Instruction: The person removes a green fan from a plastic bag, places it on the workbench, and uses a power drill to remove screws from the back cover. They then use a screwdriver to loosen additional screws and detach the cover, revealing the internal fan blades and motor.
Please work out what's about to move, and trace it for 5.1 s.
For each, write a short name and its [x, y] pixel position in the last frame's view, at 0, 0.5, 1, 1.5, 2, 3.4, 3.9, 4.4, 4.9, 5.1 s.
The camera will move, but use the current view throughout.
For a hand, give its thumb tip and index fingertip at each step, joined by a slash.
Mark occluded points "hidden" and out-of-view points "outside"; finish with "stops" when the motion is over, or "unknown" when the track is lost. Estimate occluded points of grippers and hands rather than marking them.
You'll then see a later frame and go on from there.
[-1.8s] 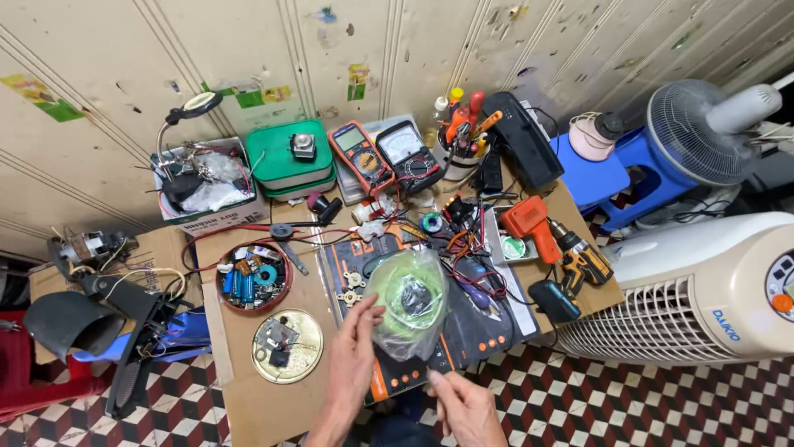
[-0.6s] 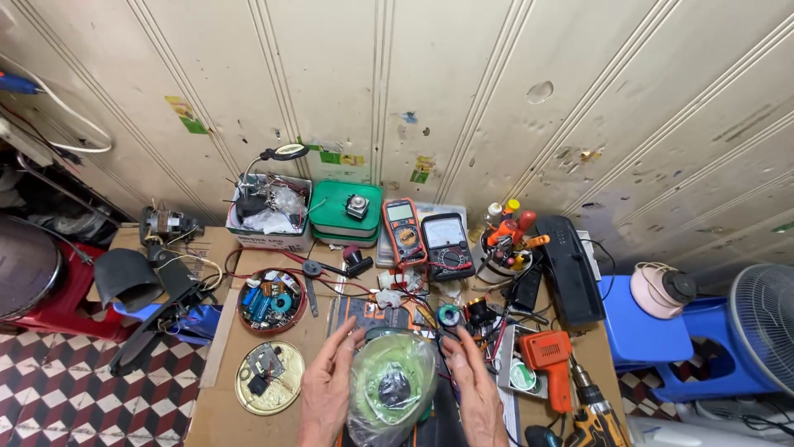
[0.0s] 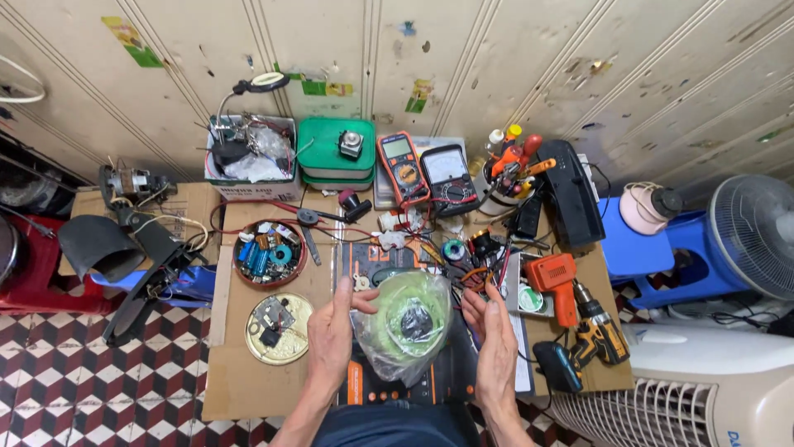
green blender motor base with white cord: [411, 317] [411, 317] [411, 317] [418, 313] [417, 311] [420, 320] [429, 313] stops
clear plastic bag: [403, 332] [403, 332] [403, 332] [419, 317] [418, 317] [413, 330] [425, 323] [420, 319] [419, 311] [419, 313]
left hand: [343, 284]/[372, 314] [361, 303]/[370, 285] [359, 301]/[372, 288] [432, 362]/[407, 293] [429, 344]/[407, 291] [359, 309]/[385, 311] [423, 369]/[421, 331] [413, 357]/[409, 341] [412, 365]/[409, 354] [413, 363]/[409, 347]
right hand: [499, 304]/[489, 285] [489, 312]/[477, 292] [491, 315]/[477, 297] [443, 326]/[441, 313] [459, 304]/[447, 302] [462, 283]/[447, 282] [472, 291]/[483, 282] [426, 346]/[423, 335] [437, 356]/[424, 345] [429, 353]/[424, 343]

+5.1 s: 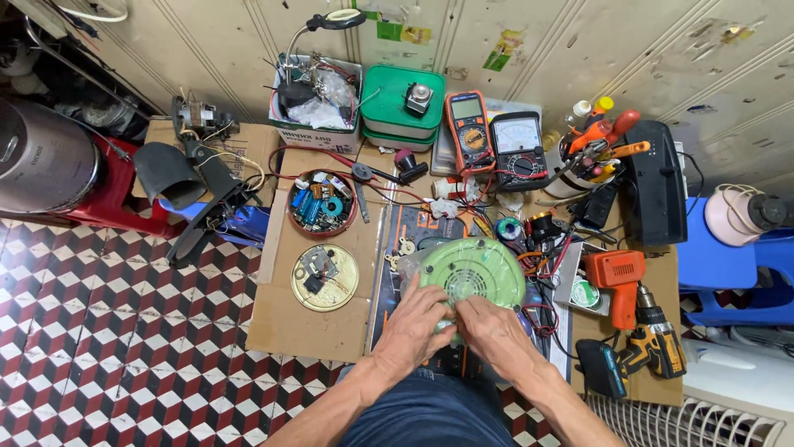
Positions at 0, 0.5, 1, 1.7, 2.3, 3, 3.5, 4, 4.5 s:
clear plastic bag: [463, 284] [458, 281] [457, 288] [461, 292] [465, 301] [459, 299] [450, 296] [461, 291] [474, 276]
left hand: [449, 333]/[448, 317] [451, 327]/[450, 312] [454, 324]/[450, 311] [457, 325]/[455, 305] [444, 328]/[434, 314] [421, 319]/[417, 285] [397, 328]/[388, 292] [431, 320]/[422, 255] [439, 276]/[441, 263]
right hand: [466, 327]/[463, 316] [467, 315]/[464, 302] [469, 301]/[470, 295] [488, 299]/[480, 297] [514, 314]/[512, 302] [488, 347]/[491, 334] [492, 345]/[498, 337] [523, 322]/[531, 303] [542, 282]/[539, 277]

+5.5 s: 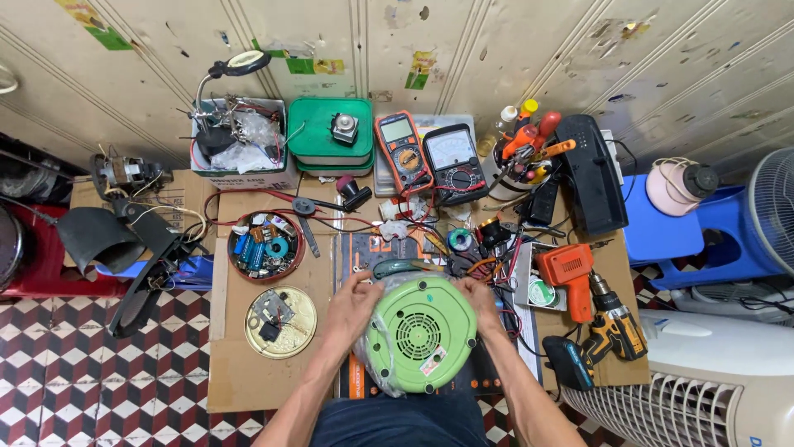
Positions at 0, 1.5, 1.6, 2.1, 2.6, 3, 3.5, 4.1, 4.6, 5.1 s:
green blender motor base with white cord: [421, 333] [477, 320] [484, 322] [457, 313] [409, 317] [407, 315] [416, 308] [423, 306] [424, 315] [413, 325]
clear plastic bag: [382, 325] [364, 328] [364, 324] [314, 212] [316, 221] stops
left hand: [382, 288]/[373, 282] [295, 317]/[306, 308] [283, 301]/[295, 292] [287, 211]/[280, 193] [355, 301]/[362, 293] [282, 321]/[293, 329] [152, 289]/[186, 282] outside/[48, 144] [340, 279]/[347, 282] [354, 294]/[373, 285]
right hand: [454, 281]/[452, 293] [527, 313]/[507, 303] [530, 313]/[507, 304] [509, 308]/[486, 298] [456, 305]/[457, 292] [452, 303]/[456, 290] [460, 303]/[458, 291] [469, 314]/[458, 304] [468, 320]/[458, 311] [474, 305]/[462, 286]

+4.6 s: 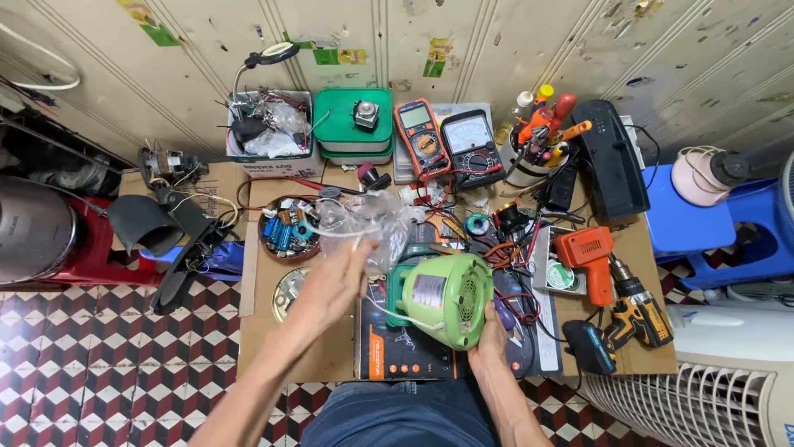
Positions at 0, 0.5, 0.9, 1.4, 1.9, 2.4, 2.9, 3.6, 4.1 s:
green blender motor base with white cord: [447, 299] [436, 302] [415, 299] [420, 293] [435, 297] [437, 302] [437, 302] [436, 296] [433, 289]
clear plastic bag: [365, 227] [365, 227] [365, 227] [365, 227] [363, 203] [327, 191] [354, 180] [349, 205] [349, 205]
left hand: [367, 248]/[374, 254] [379, 268]/[398, 263] [344, 258]/[355, 247] [365, 244]/[393, 250] [398, 208]/[414, 201] [346, 300]/[346, 299] [380, 183]/[365, 163] [380, 278]/[374, 268] [384, 276]/[382, 276]
right hand: [491, 303]/[481, 296] [496, 281]/[484, 266] [475, 281]/[457, 272] [466, 264]/[454, 258] [494, 247]/[473, 250] [544, 71]/[525, 76] [771, 329]/[758, 312] [489, 303]/[476, 305] [479, 275]/[469, 301]

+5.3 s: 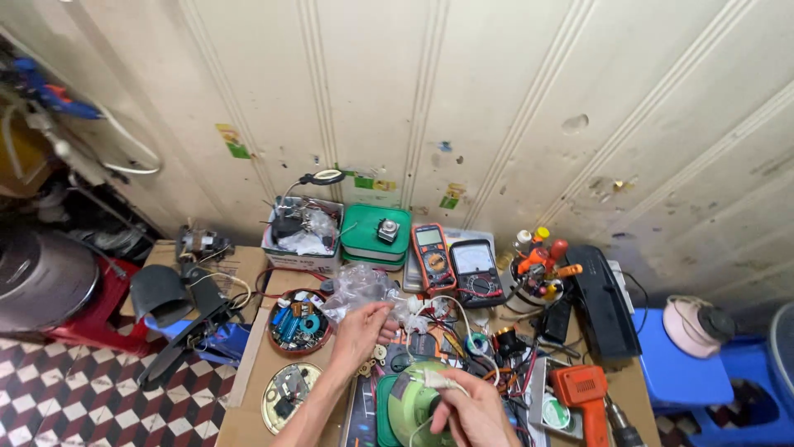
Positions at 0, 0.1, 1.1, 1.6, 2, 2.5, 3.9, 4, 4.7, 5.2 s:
green blender motor base with white cord: [421, 404] [421, 404] [421, 404] [421, 404] [421, 404] [421, 404] [421, 404] [421, 404] [421, 404] [448, 395]
small pale green handwritten note card: hidden hidden outside outside outside outside [360, 366] [360, 364] [360, 308] [369, 208]
left hand: [380, 308]/[388, 306] [377, 330]/[397, 329] [468, 265]/[466, 251] [527, 362]/[528, 330] outside outside [367, 345]/[369, 328] [368, 343]/[370, 326] [363, 300]/[362, 287] [364, 227]/[356, 209]
right hand: [442, 390]/[428, 374] [417, 366]/[410, 360] outside outside outside outside [371, 412]/[389, 347] [370, 411]/[389, 346] [382, 396]/[404, 333] [472, 400]/[484, 376]

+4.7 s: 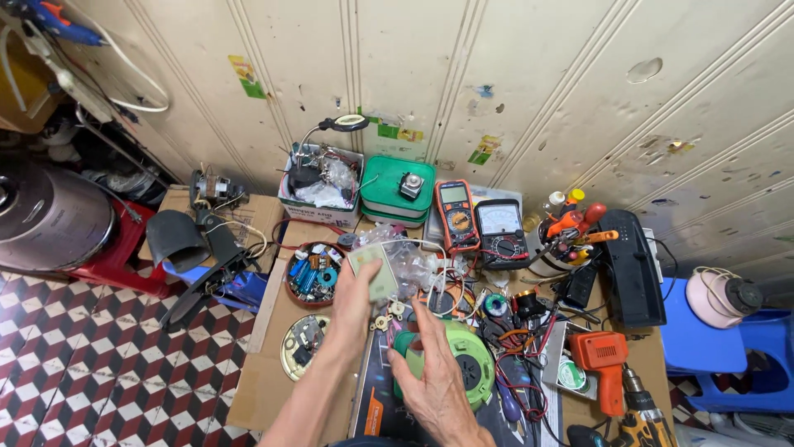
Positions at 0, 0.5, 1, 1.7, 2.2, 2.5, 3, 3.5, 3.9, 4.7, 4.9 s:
green blender motor base with white cord: [459, 366] [453, 364] [453, 368] [453, 368] [464, 357] [447, 360] [437, 358] [447, 361] [450, 363] [466, 353] [457, 349]
small pale green handwritten note card: [373, 271] [386, 172] [383, 163] stops
left hand: [377, 262]/[376, 250] [380, 192]/[373, 172] [449, 303]/[434, 307] [495, 310]/[503, 281] [460, 392]/[442, 340] [479, 394]/[425, 345] [467, 388]/[416, 339] [488, 392]/[428, 344] [492, 391]/[430, 345] [495, 360]/[437, 322] [474, 343]/[432, 325]
right hand: [392, 357]/[418, 297] [480, 370]/[493, 348] [518, 385]/[523, 372] outside [702, 407]/[697, 400] [676, 381]/[677, 369] [658, 308]/[649, 305] [612, 286]/[607, 281] [602, 290]/[602, 290] [597, 355]/[590, 336] [555, 377]/[547, 355]

